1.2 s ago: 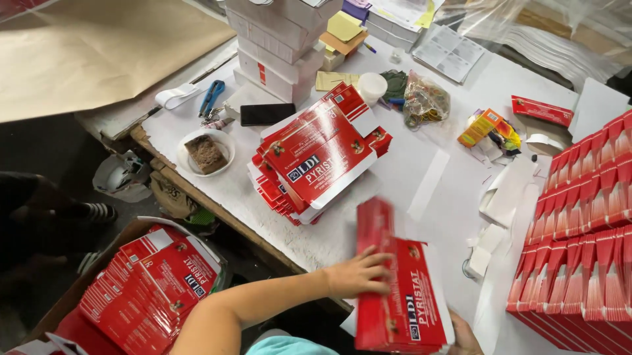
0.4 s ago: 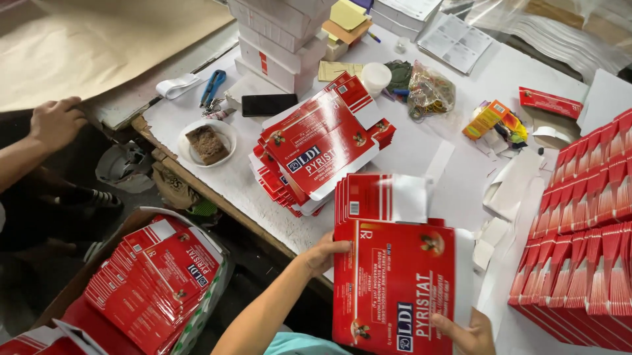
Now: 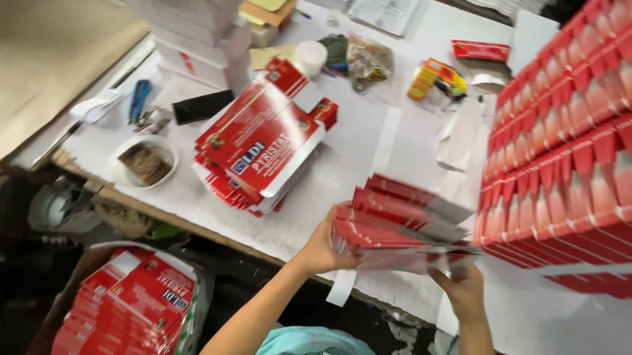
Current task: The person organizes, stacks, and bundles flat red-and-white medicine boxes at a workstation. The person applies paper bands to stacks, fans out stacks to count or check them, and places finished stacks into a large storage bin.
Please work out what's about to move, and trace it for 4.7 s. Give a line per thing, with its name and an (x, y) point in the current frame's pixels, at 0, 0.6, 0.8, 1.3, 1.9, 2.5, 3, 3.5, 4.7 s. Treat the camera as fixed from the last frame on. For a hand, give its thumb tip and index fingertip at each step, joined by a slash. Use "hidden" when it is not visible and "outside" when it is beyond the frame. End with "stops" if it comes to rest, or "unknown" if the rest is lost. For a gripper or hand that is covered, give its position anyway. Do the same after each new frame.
stack of flat red-and-white medicine boxes: (400, 232) (405, 241) (399, 233) (449, 266) (448, 260) (455, 260) (458, 261) (462, 265) (438, 260)
left hand: (360, 260)/(359, 218) (378, 267)/(358, 199) (382, 255)/(374, 210) (436, 301)/(410, 255) (439, 243)/(429, 227) (449, 255)/(456, 231) (456, 261)/(457, 233) (455, 268)/(459, 235) (264, 156)/(233, 135)
right hand: (430, 273)/(438, 257) (462, 258)/(454, 259) (449, 265)/(448, 255) (509, 239)/(494, 217) (460, 228)/(468, 206) (462, 233)/(472, 210) (464, 234)/(473, 208) (462, 235)/(471, 210) (465, 245)/(478, 212)

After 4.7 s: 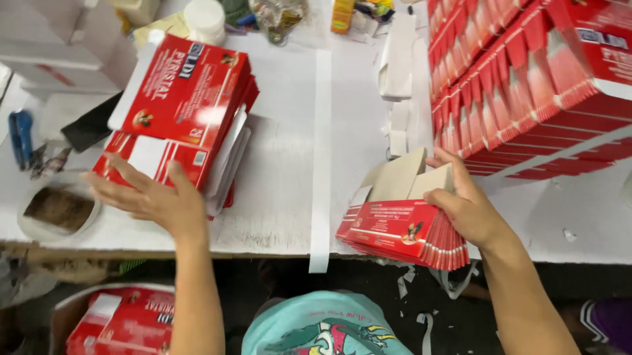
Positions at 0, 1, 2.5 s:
stack of flat red-and-white medicine boxes: (407, 217) (430, 217) (426, 215)
left hand: (180, 169)/(128, 160) (428, 216)/(435, 184) (411, 244)/(405, 198)
right hand: (429, 194)/(435, 152) (438, 192)/(437, 158) (440, 207)/(435, 162)

